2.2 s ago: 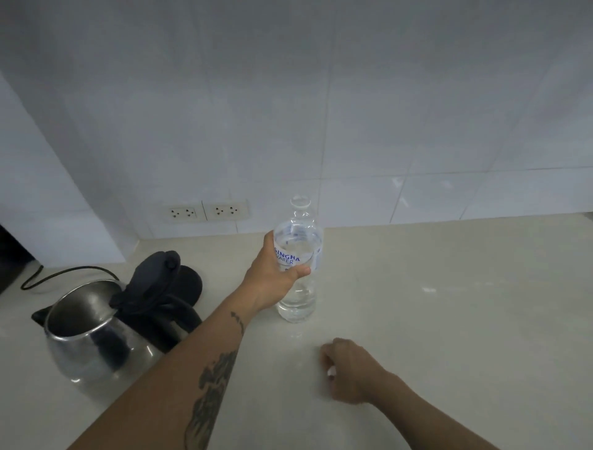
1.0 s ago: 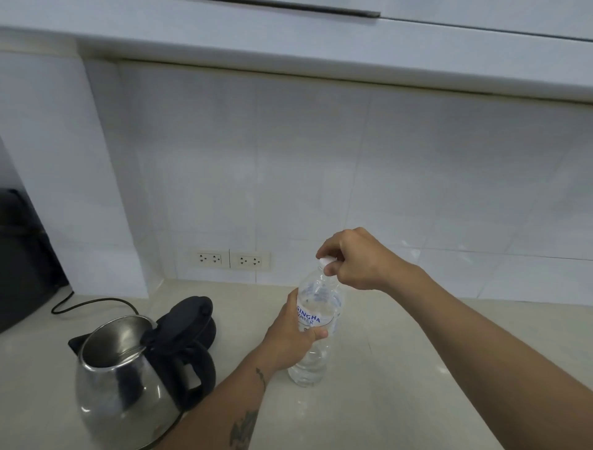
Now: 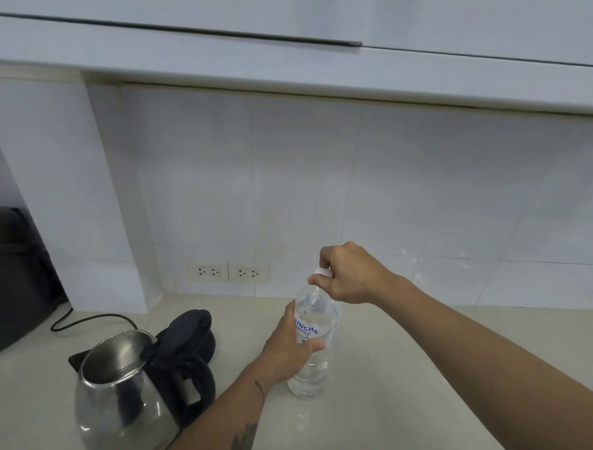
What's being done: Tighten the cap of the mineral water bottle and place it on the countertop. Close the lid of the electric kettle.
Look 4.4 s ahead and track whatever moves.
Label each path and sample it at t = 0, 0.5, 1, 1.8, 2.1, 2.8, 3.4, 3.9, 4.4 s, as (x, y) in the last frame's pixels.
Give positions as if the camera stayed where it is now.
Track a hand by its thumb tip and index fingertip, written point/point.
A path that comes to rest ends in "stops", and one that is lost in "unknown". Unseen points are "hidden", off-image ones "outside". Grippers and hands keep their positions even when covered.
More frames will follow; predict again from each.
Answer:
clear plastic water bottle: (314, 337) (313, 336) (313, 335) (315, 336) (339, 324) (348, 322) (350, 316) stops
white bottle cap: (323, 274) (323, 274) (321, 272) (327, 274) (346, 264) (355, 263) (361, 263) stops
steel electric kettle with black lid: (132, 396) (132, 396) (132, 396) (132, 396) (132, 396) (132, 396) (132, 396) (113, 409) (123, 414)
left hand: (329, 344)/(314, 303) (328, 343)/(315, 301) (327, 343)/(314, 302) (329, 342)/(313, 304) (351, 328)/(332, 296) (313, 295)/(315, 284) (86, 292)/(93, 278) (51, 411)/(89, 359) (79, 422)/(94, 374)
right hand: (308, 276)/(324, 271) (310, 278)/(328, 276) (315, 277)/(322, 275) (317, 282)/(321, 275) (339, 271)/(340, 265) (351, 258)/(353, 233) (173, 368)/(195, 302) (144, 344)/(154, 292) (79, 390)/(78, 345)

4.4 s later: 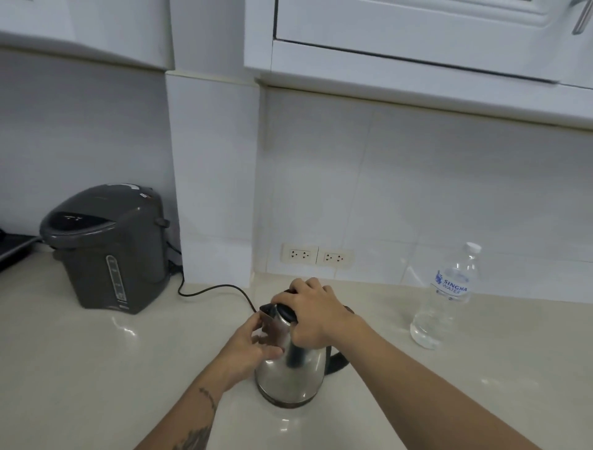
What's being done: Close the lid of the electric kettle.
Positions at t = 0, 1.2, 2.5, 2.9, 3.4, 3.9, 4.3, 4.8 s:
steel electric kettle with black lid: (294, 357) (294, 352) (296, 351) (296, 350) (295, 289) (296, 289) (296, 295) (298, 295)
left hand: (281, 356)/(280, 322) (279, 354)/(274, 317) (286, 361)/(280, 323) (287, 358)/(282, 326) (282, 294)/(281, 264) (287, 288)/(286, 266) (289, 293)/(287, 274) (293, 291)/(286, 270)
right hand: (293, 328)/(273, 297) (290, 293)/(303, 281) (344, 332)/(345, 325) (345, 337)/(345, 333) (340, 281)/(342, 279) (335, 275)/(338, 274) (335, 284)/(339, 282) (343, 286)/(345, 276)

